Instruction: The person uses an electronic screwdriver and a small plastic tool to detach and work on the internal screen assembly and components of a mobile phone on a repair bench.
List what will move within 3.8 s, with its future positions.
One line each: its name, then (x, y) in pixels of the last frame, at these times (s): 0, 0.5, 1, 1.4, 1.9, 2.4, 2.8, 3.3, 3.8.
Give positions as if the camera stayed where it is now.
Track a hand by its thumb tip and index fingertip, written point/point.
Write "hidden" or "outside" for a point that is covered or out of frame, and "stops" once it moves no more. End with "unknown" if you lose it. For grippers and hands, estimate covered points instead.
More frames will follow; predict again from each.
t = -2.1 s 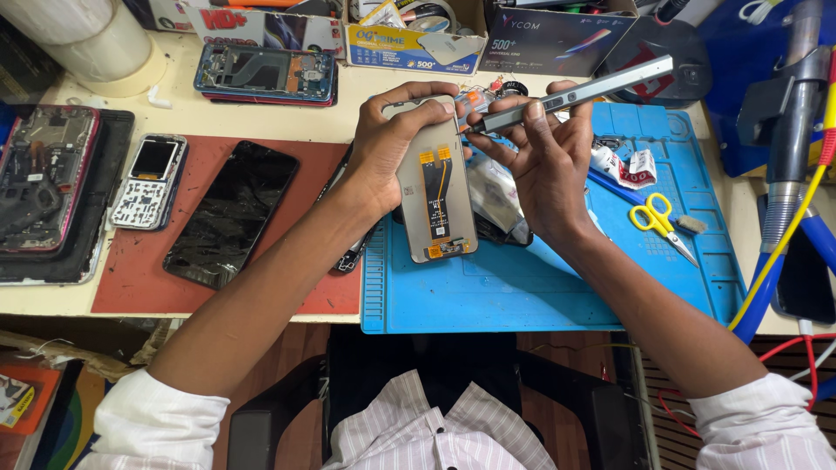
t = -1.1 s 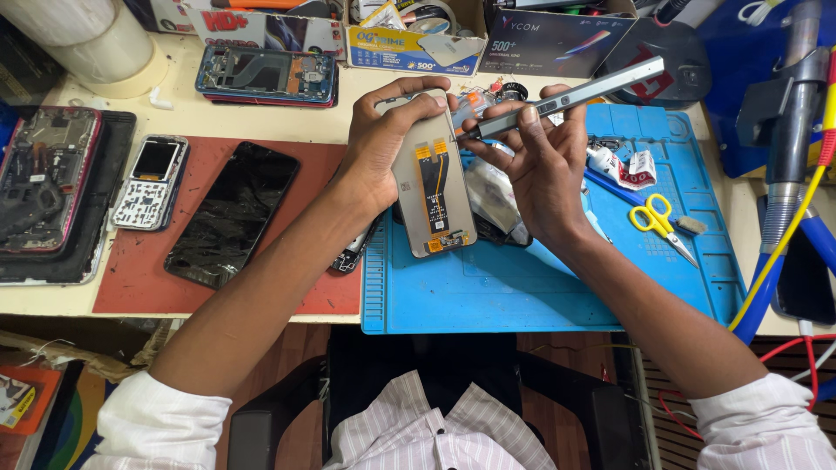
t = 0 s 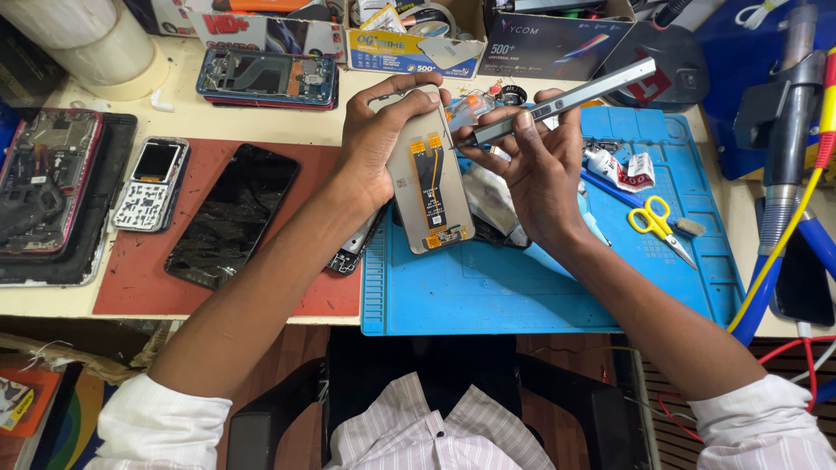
left hand: (434, 101)/(438, 81) (434, 101)/(439, 85) (429, 98)/(437, 82) (425, 96)/(434, 77) (425, 90)/(427, 76) (429, 90)/(411, 89) (424, 90)/(406, 87) stops

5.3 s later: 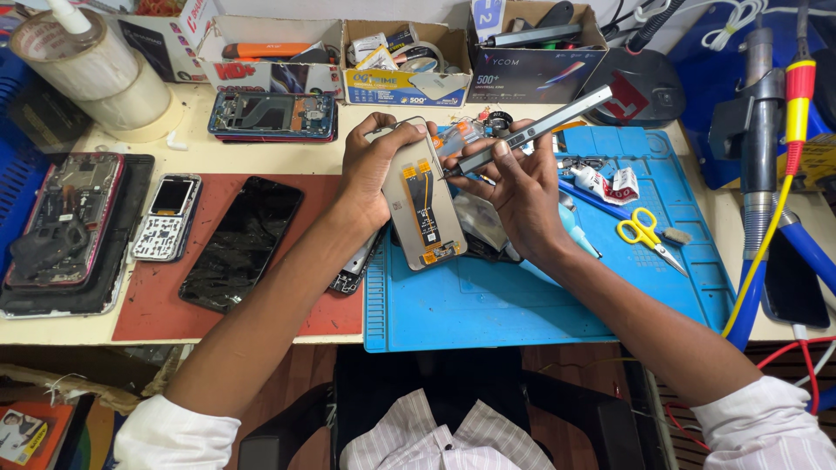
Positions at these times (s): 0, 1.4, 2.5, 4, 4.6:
phone screen assembly with orange flex cable: (417, 193) (408, 187) (404, 181) stops
left hand: (419, 130)/(401, 129) (412, 122)/(394, 120) (403, 116)/(397, 106) stops

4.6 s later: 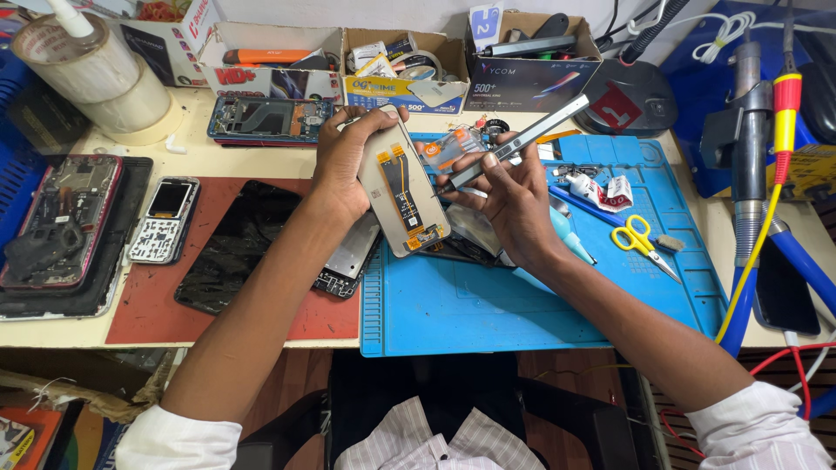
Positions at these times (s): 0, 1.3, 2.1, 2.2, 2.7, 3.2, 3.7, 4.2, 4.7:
phone screen assembly with orange flex cable: (396, 180) (394, 180) (389, 174) (388, 175) (383, 172) (378, 168) (377, 167) (409, 197) (421, 212)
silver electric screwdriver: (515, 144) (512, 144) (506, 148) (505, 148) (502, 148) (502, 149) (509, 141) (490, 151) (480, 178)
left hand: (393, 117)/(393, 111) (391, 117)/(392, 108) (383, 111)/(382, 102) (381, 110)/(383, 101) (376, 105)/(379, 99) (370, 105)/(377, 98) (368, 105)/(370, 98) (419, 139)/(400, 123) (438, 156)/(416, 138)
right hand: (490, 156)/(496, 137) (488, 157)/(495, 142) (482, 158)/(489, 147) (483, 158)/(489, 149) (479, 160)/(486, 146) (480, 160)/(485, 146) (488, 152)/(492, 136) (483, 167)/(489, 144) (477, 190)/(489, 179)

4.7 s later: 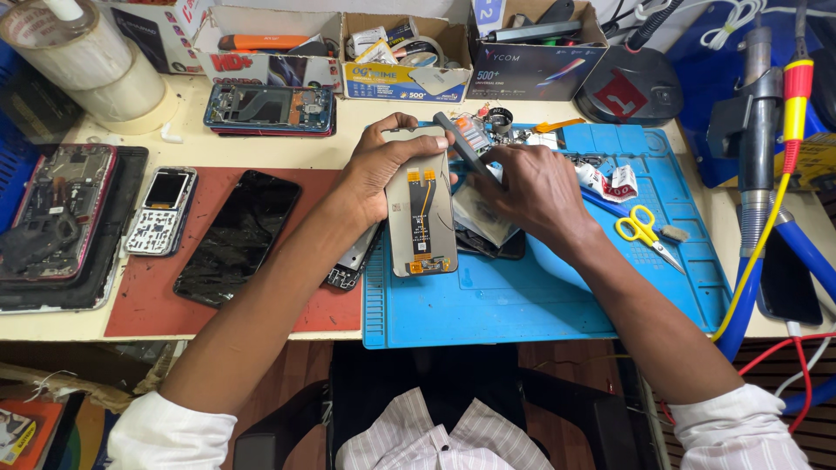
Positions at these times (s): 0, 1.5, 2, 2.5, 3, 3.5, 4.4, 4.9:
phone screen assembly with orange flex cable: (421, 201) (419, 201) (423, 195) (425, 189) (431, 176) (437, 128) (421, 199) (415, 198)
silver electric screwdriver: (481, 167) hidden hidden hidden hidden hidden (493, 194) (510, 108)
left hand: (439, 144)/(416, 125) (433, 142)/(415, 126) (429, 131)/(438, 126) (426, 127)/(436, 126) (420, 116)/(419, 107) (321, 68)/(381, 72) (453, 166)/(461, 133) (444, 152)/(452, 126)
right hand: (477, 180)/(490, 168) (473, 168)/(475, 169) (473, 170)/(473, 153) (474, 173)/(471, 143) (497, 130)/(485, 117) (506, 134)/(493, 114) (477, 199)/(486, 174) (514, 136)/(491, 132)

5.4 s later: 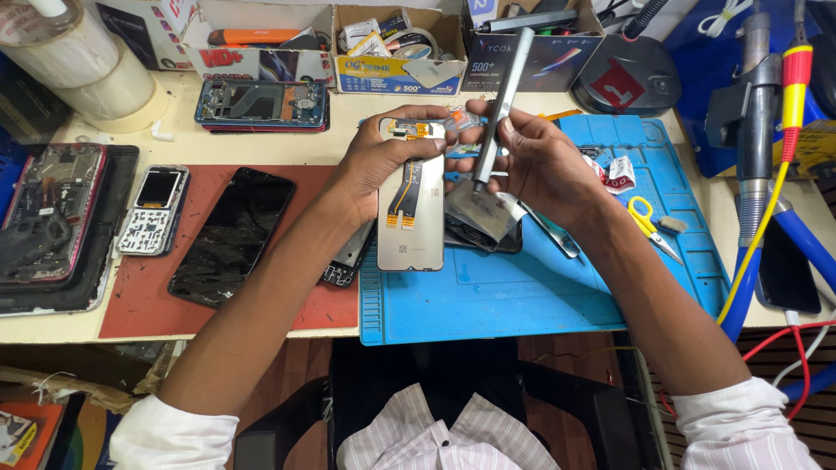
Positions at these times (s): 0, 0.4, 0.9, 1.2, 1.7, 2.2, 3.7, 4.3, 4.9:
phone screen assembly with orange flex cable: (411, 195) (413, 196) (420, 199) (419, 202) stops
silver electric screwdriver: (503, 108) (547, 93) (556, 99) (559, 103) (559, 107) (567, 107) (553, 114) (547, 116) (545, 114)
right hand: (504, 121)/(472, 108) (527, 106)/(529, 84) (525, 105)/(532, 94) (527, 110)/(531, 97) (529, 113)/(533, 99) (535, 114)/(543, 95) (521, 117)/(526, 106) (515, 120)/(521, 109) (512, 123)/(521, 109)

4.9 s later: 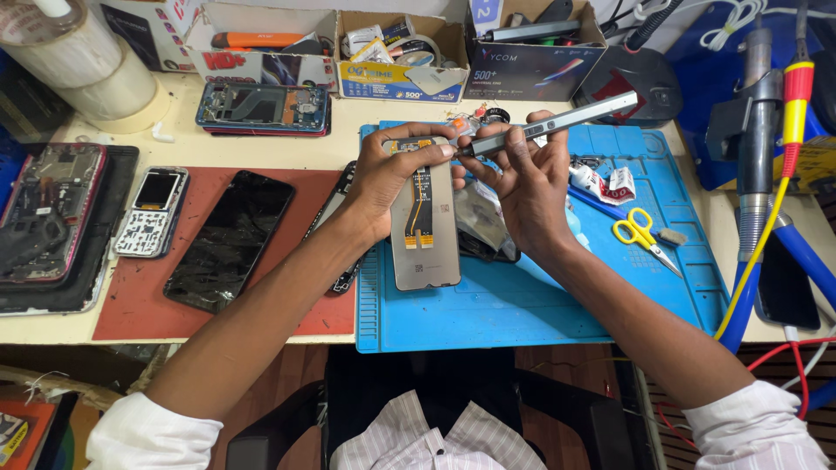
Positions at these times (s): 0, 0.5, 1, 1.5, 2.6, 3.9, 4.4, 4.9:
left hand: (447, 152)/(455, 136) (426, 127)/(452, 131) (424, 127)/(451, 128) (441, 144)/(458, 136) (446, 152)/(460, 141) (448, 153)/(461, 142) (446, 154)/(461, 143) (457, 165)/(462, 139)

